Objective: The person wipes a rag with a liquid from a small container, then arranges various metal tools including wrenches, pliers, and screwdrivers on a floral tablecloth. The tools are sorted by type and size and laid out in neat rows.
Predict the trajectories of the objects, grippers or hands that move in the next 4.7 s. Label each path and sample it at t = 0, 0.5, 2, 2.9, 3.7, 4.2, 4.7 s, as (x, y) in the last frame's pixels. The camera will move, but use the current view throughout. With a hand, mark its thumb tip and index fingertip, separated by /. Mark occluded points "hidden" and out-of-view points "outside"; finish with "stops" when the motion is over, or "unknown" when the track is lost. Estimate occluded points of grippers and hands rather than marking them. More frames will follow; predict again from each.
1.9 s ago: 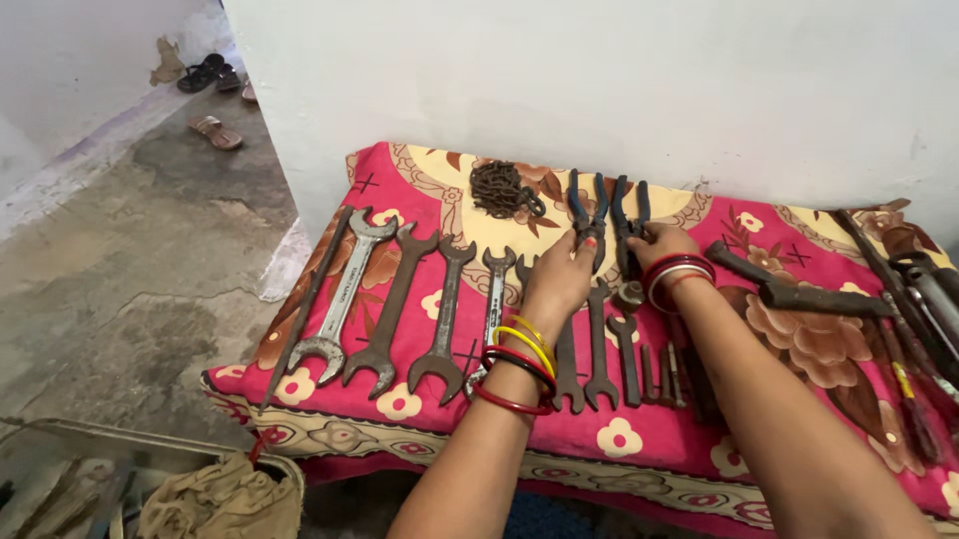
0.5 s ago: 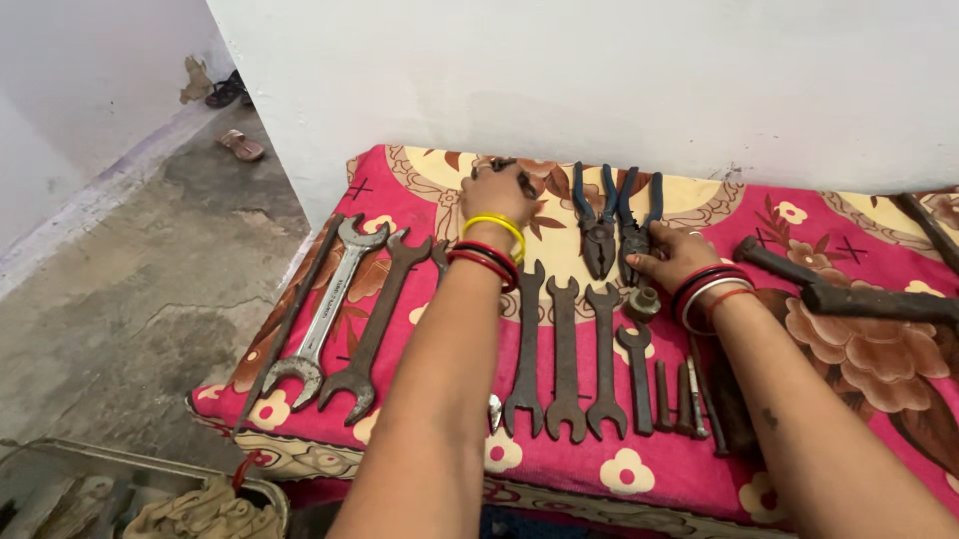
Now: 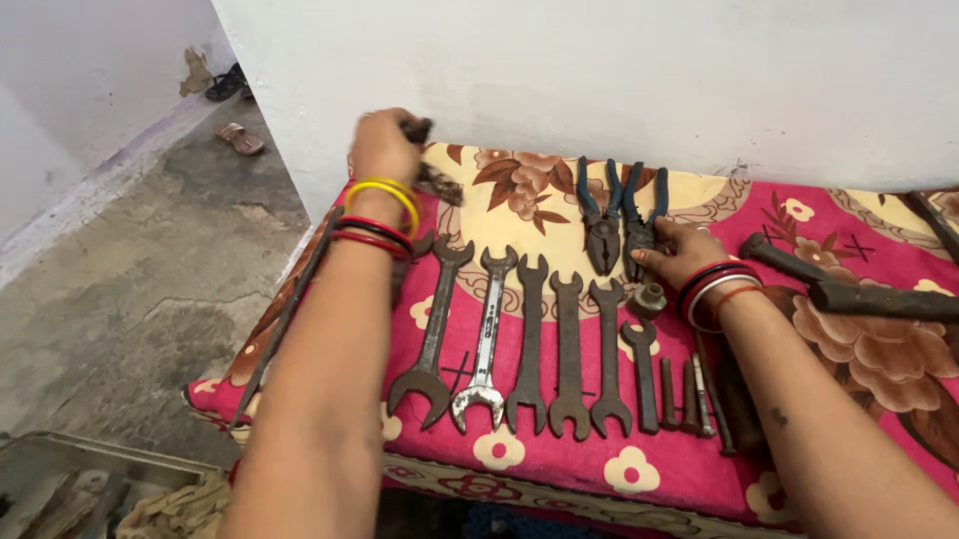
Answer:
rusty metal chain: (424, 157) (389, 161) (402, 174) stops
darker blue-handled pliers: (640, 225) (640, 224) (617, 221) stops
long flat rusty chisel: hidden hidden (778, 396) (767, 394) (736, 240) (586, 156) (482, 182)
thick dark metal bar: (887, 302) (887, 302) (826, 298) (815, 318) stops
left hand: (418, 145)/(415, 124) (467, 182)/(448, 151) (519, 271)/(506, 221) (516, 293)/(502, 254) (515, 295)/(505, 256) (518, 295)/(504, 255) (522, 300)/(505, 255)
right hand: (636, 255)/(661, 221) (637, 252)/(661, 217) (803, 313)/(827, 289) (781, 492)/(796, 408) (774, 219)/(796, 147) (682, 91)/(705, 25) (557, 142)/(571, 86)

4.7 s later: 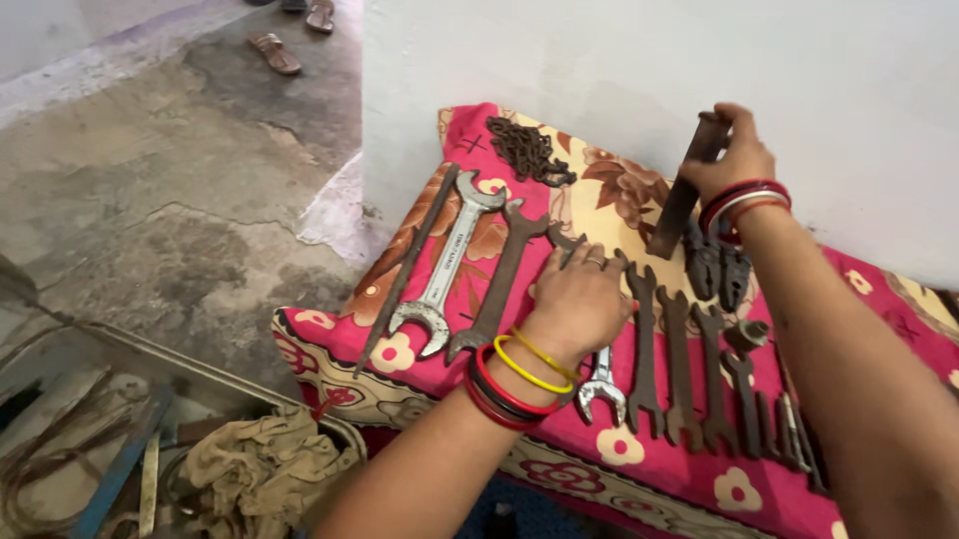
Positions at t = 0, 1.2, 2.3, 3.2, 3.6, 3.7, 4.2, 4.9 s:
long flat rusty chisel: (688, 186) (677, 216) stops
short tapered chisel: hidden hidden (687, 205) (630, 187) (639, 185) (640, 183) (638, 184) (644, 192)
left hand: (630, 305)/(618, 259) (635, 311)/(624, 266) (655, 298)/(632, 271) (650, 306)/(623, 262) (647, 306)/(620, 261) (647, 306)/(621, 261) (648, 304)/(620, 258) (666, 331)/(660, 278)
right hand: (687, 166)/(718, 117) (716, 247)/(714, 224) (673, 219)/(699, 207) (633, 233)/(629, 195) (620, 218)/(622, 197) (623, 219)/(625, 199) (630, 221)/(627, 196) (834, 373)/(830, 355)

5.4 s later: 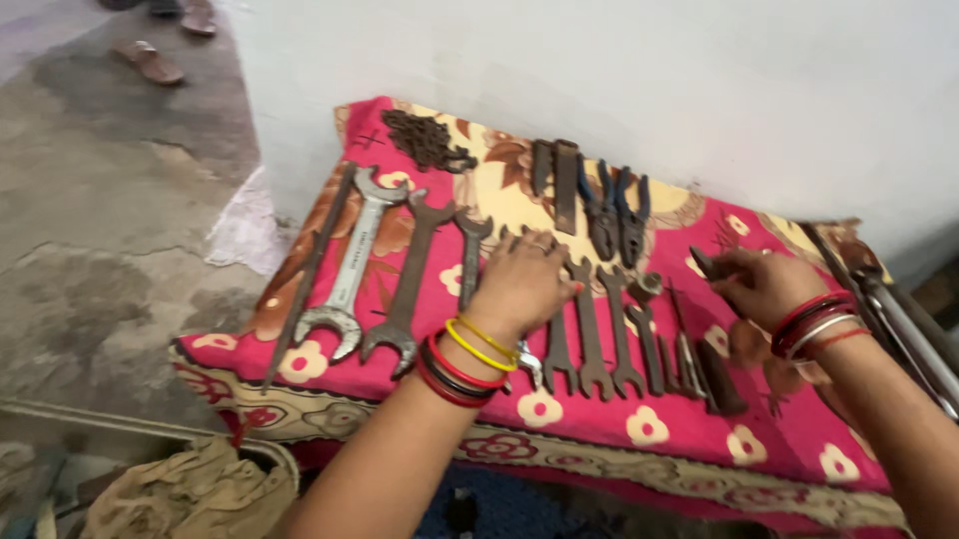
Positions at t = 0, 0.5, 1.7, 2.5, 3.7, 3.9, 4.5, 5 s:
short dark chisel: (706, 266) (531, 178) (526, 159) stops
round rusty punch: (718, 377) (718, 377) (718, 377) (704, 372) (499, 164) (506, 162) (512, 155) (511, 155)
left hand: (576, 287)/(561, 249) (583, 287)/(566, 249) (583, 284)/(569, 246) (574, 284)/(569, 243) (550, 221)/(508, 173) (552, 220)/(509, 173) (554, 229)/(511, 181) (550, 230)/(513, 184)
right hand: (713, 287)/(709, 267) (540, 169)/(521, 168) (641, 243)/(635, 219) (695, 371)/(709, 347) (522, 168)/(499, 154) (517, 172)/(501, 158) (526, 182)/(517, 163) (545, 175)/(549, 153)

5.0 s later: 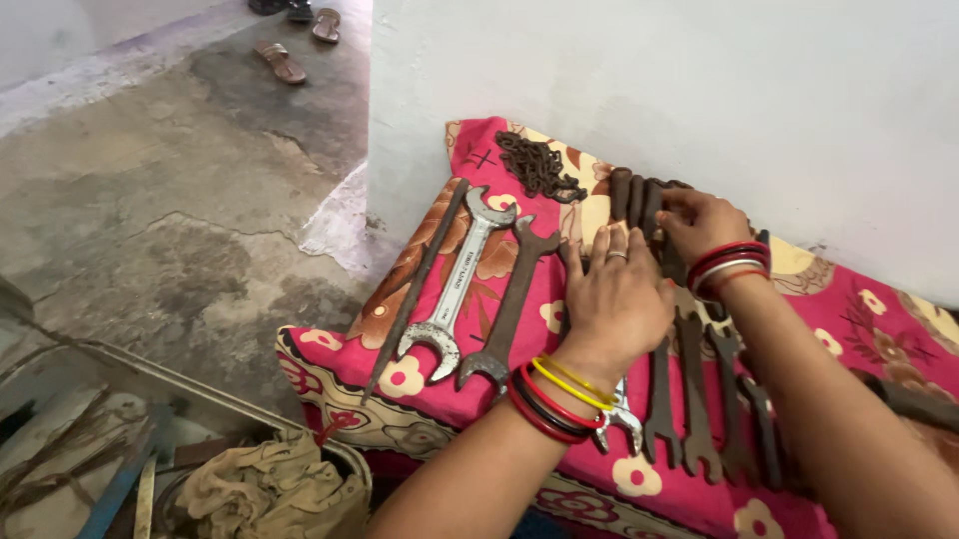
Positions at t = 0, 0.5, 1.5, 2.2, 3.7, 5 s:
left hand: (665, 282)/(630, 227) (667, 316)/(661, 257) outside/(935, 401) outside/(938, 476) outside/(890, 464) (877, 488)/(816, 421)
right hand: (658, 219)/(665, 195) (675, 316)/(690, 267) (858, 405)/(855, 364) (896, 415)/(874, 383) (834, 401)/(810, 379) (788, 443)/(795, 404)

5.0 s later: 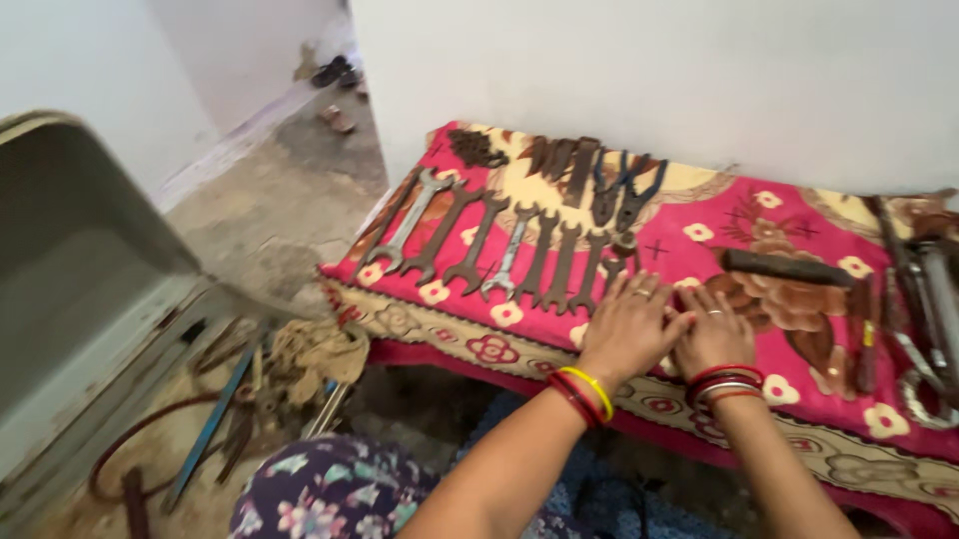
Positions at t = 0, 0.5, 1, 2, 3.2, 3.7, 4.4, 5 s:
left hand: (692, 317)/(665, 284) (691, 315)/(670, 274) (693, 318)/(673, 270) (697, 322)/(670, 259) (696, 327)/(669, 260) (698, 316)/(672, 258) (769, 282)/(756, 254) (748, 285)/(739, 262)
right hand: (670, 314)/(687, 287) (669, 315)/(684, 288) (672, 315)/(695, 287) (675, 316)/(702, 284) (676, 324)/(698, 291) (702, 318)/(731, 294) (764, 315)/(792, 280) (751, 316)/(774, 286)

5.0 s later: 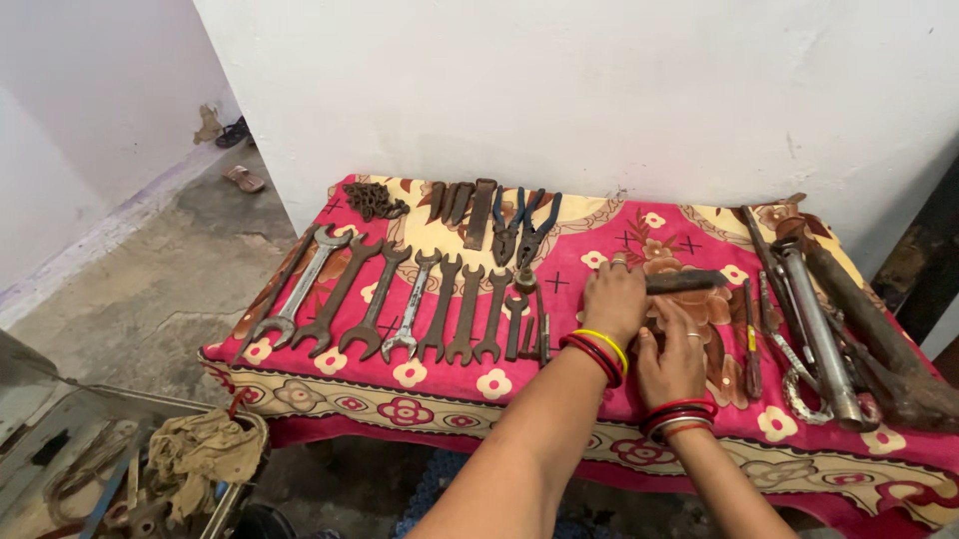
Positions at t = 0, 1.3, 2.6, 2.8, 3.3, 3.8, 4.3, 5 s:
thick dark metal bar: (674, 281) (576, 268) (569, 221) stops
yellow-banded screwdriver: (751, 338) (751, 338) (751, 338) (751, 338) (751, 338) (751, 338) (749, 321) (727, 334)
left hand: (644, 298)/(633, 278) (587, 236)/(560, 211) (564, 256)/(561, 229) (586, 255)/(576, 234) (642, 325)/(638, 292) (648, 321)/(640, 289) stops
right hand: (645, 330)/(659, 298) (638, 326)/(649, 298) (622, 334)/(636, 311) (623, 332)/(636, 308) (648, 339)/(653, 292) (655, 348)/(663, 309) (710, 353)/(714, 326) (760, 347)/(774, 316)

